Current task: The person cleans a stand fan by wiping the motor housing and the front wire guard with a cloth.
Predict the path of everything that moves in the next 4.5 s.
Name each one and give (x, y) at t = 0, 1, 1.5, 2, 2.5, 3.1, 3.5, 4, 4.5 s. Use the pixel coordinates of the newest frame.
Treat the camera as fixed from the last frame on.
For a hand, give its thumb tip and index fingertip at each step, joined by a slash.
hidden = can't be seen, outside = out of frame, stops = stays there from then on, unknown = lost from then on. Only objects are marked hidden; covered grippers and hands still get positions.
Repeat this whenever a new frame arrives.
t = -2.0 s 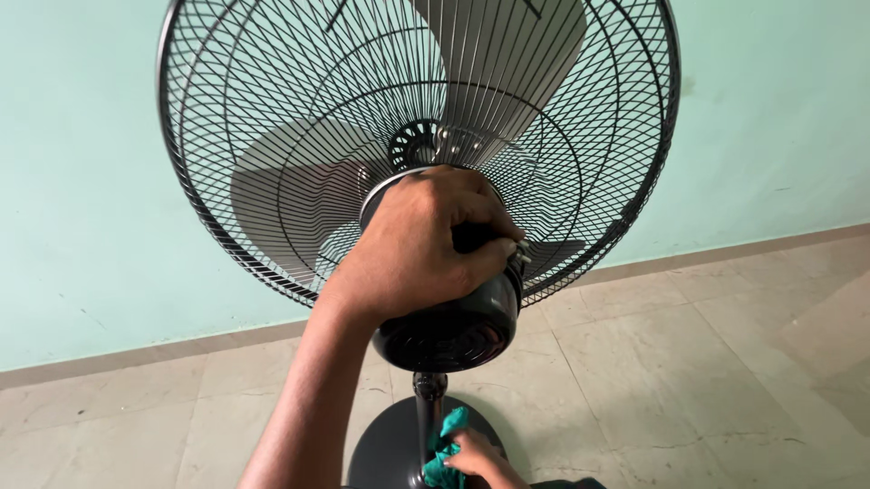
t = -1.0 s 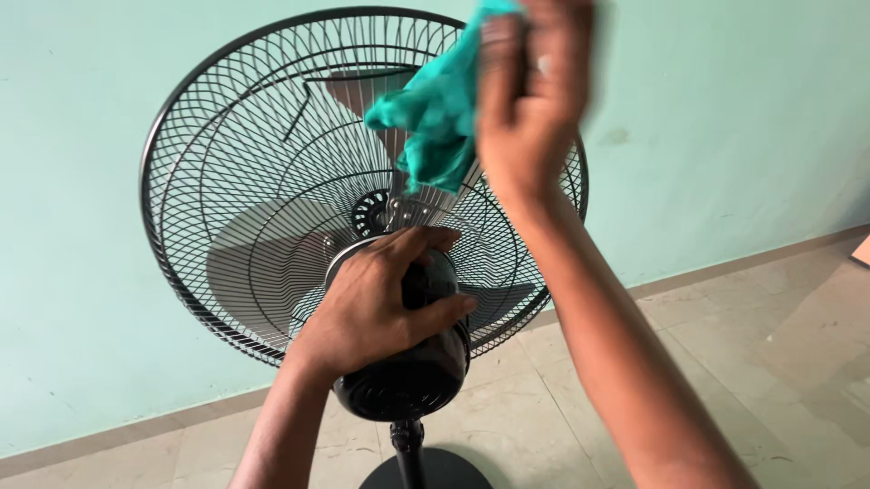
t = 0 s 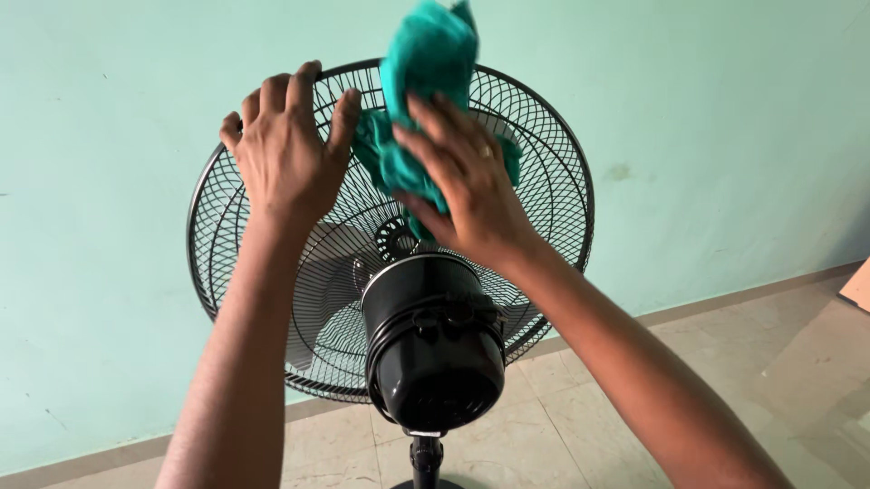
teal cloth with red patch: (427, 115) (551, 253) (525, 292) (554, 293) (540, 328) (516, 327) (503, 406) (568, 297) (209, 229)
left hand: (350, 97)/(311, 70) (350, 103)/(306, 70) (351, 100)/(307, 76) (358, 121)/(319, 78) (495, 377)/(474, 298) (483, 357)/(469, 300) (484, 355)/(471, 300) (405, 396)/(353, 311) (227, 262)/(180, 212)
right hand: (391, 195)/(398, 131) (532, 280)/(540, 236) (492, 331)/(515, 283) (525, 312)/(559, 283) (509, 350)/(548, 322) (477, 356)/(499, 332) (493, 396)/(505, 382) (506, 336)/(509, 292) (392, 365)/(409, 305)

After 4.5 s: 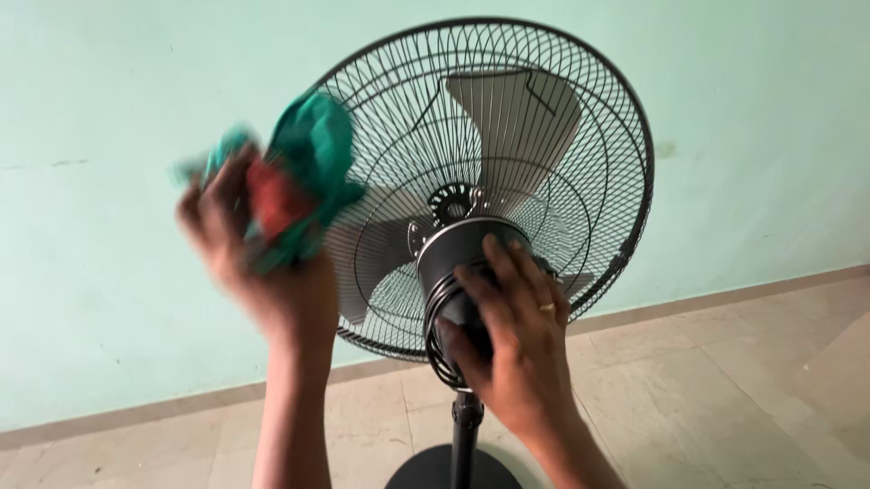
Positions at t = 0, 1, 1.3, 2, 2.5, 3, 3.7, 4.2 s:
teal cloth with red patch: (283, 183) (398, 248) (285, 217) (307, 305) (398, 344) (394, 339) (404, 76) (453, 230)
left hand: (296, 216)/(260, 165) (405, 281)/(411, 262) (298, 230)/(281, 211) (330, 314)/(307, 297) (428, 366)/(415, 347) (399, 337)/(384, 333) (422, 143)/(406, 87) (451, 266)/(422, 177)
right hand: (444, 324)/(465, 269) (446, 321)/(463, 284) (444, 323)/(461, 286) (441, 318)/(459, 282) (439, 320)/(456, 282) (437, 317)/(455, 282) (447, 327)/(462, 286) (439, 313)/(470, 205)

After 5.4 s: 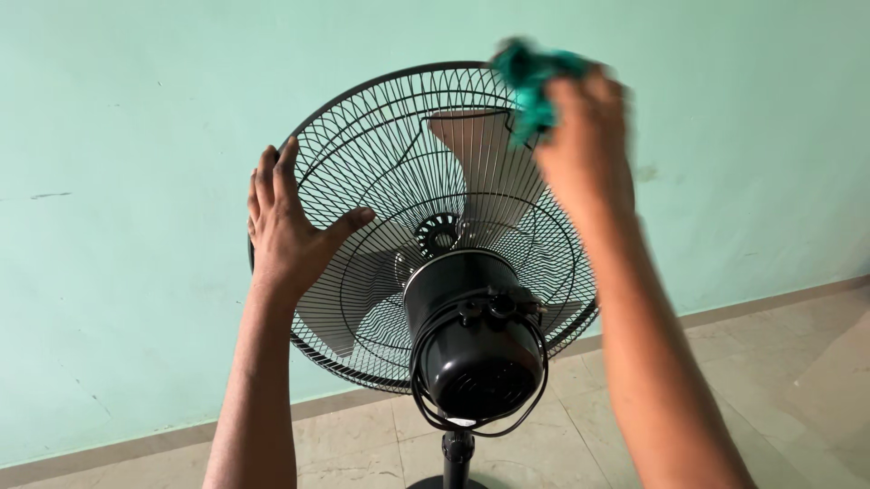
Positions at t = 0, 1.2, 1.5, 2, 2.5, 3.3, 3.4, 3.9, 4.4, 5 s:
teal cloth with red patch: (538, 87) (492, 221) (595, 155) (619, 199) (563, 251) (614, 273) (642, 263) (515, 96) (621, 218) (554, 274)
left hand: (376, 218)/(284, 140) (510, 327)/(468, 279) (507, 327)/(467, 279) (502, 333)/(466, 283) stops
right hand: (544, 130)/(544, 82) (505, 242)/(484, 248) (580, 191)/(593, 147) (606, 224)/(614, 201) (565, 274)/(574, 262) (608, 291)/(621, 262) (628, 284)/(647, 258) (515, 115)/(532, 58) (618, 232)/(641, 199) (580, 276)/(590, 228)

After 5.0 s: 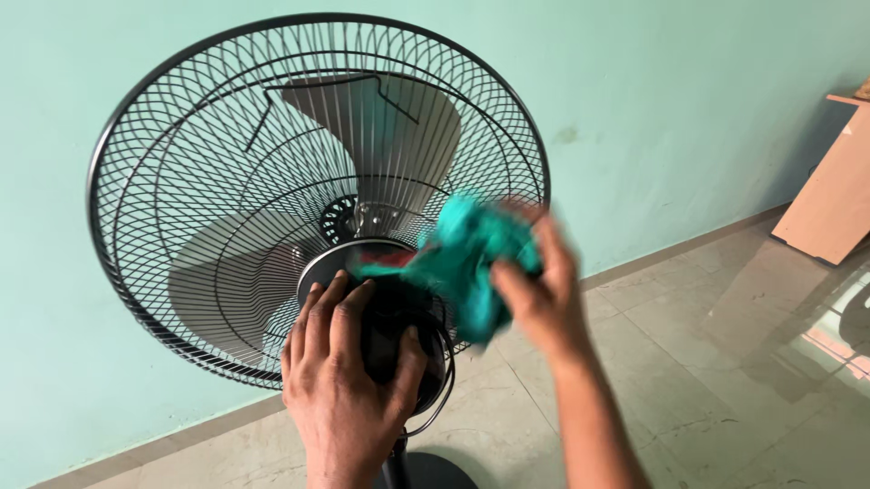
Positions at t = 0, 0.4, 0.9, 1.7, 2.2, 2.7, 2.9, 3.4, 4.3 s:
teal cloth with red patch: (469, 261) (482, 163) (475, 162) (356, 139) (398, 209) (465, 213) (484, 249) (483, 282) (422, 219)
left hand: (409, 333)/(362, 285) (412, 330)/(366, 285) (412, 331)/(365, 283) (409, 340)/(359, 289) (410, 338)/(362, 287) (409, 335)/(362, 286) (410, 341)/(363, 291) (416, 401)/(367, 344) (472, 411)/(434, 374)
right hand: (495, 261)/(501, 208) (482, 195)/(491, 129) (452, 189)/(480, 124) (349, 194)/(308, 150) (397, 264)/(371, 251) (457, 247)/(434, 215) (470, 272)/(454, 257) (458, 314)/(458, 288) (395, 262)/(393, 226)

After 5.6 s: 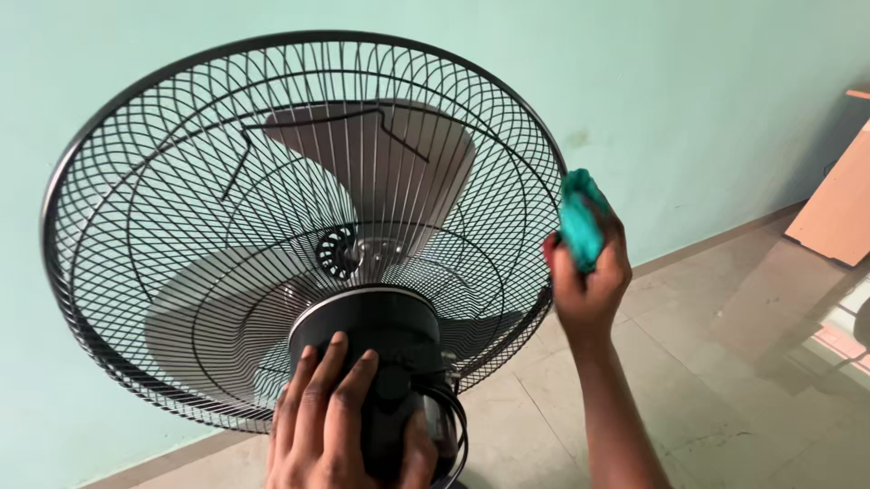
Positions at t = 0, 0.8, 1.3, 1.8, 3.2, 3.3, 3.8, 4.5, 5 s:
teal cloth with red patch: (579, 223) (547, 300) (547, 329) (501, 332) (266, 365) (237, 309) (312, 209) (192, 133) (311, 69)
left hand: (411, 409)/(362, 347) (420, 406)/(371, 346) (423, 404)/(375, 341) (423, 407)/(375, 344) (311, 397)/(237, 291) (267, 336)/(201, 272) (291, 296)/(324, 281) (189, 198)/(177, 163) (281, 101)/(305, 32)
right hand: (567, 239)/(574, 202) (530, 324)/(555, 290) (522, 347)/(551, 316) (504, 343)/(487, 326) (301, 462)/(307, 331) (336, 411)/(338, 332) (333, 423)/(332, 396) (340, 422)/(340, 397) (342, 418)/(343, 395)

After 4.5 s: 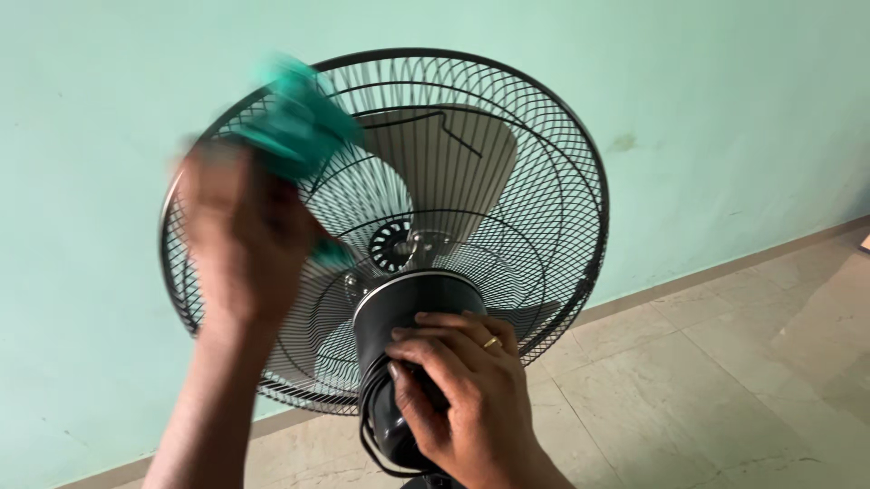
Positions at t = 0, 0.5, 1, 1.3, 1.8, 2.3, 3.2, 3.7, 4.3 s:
teal cloth with red patch: (296, 136) (385, 85) (321, 226) (276, 257) (337, 301) (361, 326) (233, 374) (240, 371) (265, 335)
left hand: (289, 186)/(287, 159) (359, 111)/(383, 57) (353, 280)/(348, 265) (289, 301)/(286, 288) (351, 348)/(356, 324) (375, 371)/(370, 342) (260, 385)/(225, 363) (262, 380)/(249, 375) (309, 348)/(282, 319)
right hand: (399, 369)/(399, 348) (400, 366)/(402, 347) (404, 358)/(403, 342) (401, 361)/(401, 346) (405, 360)/(403, 341) (408, 353)/(407, 334) (408, 347)/(406, 332) stops

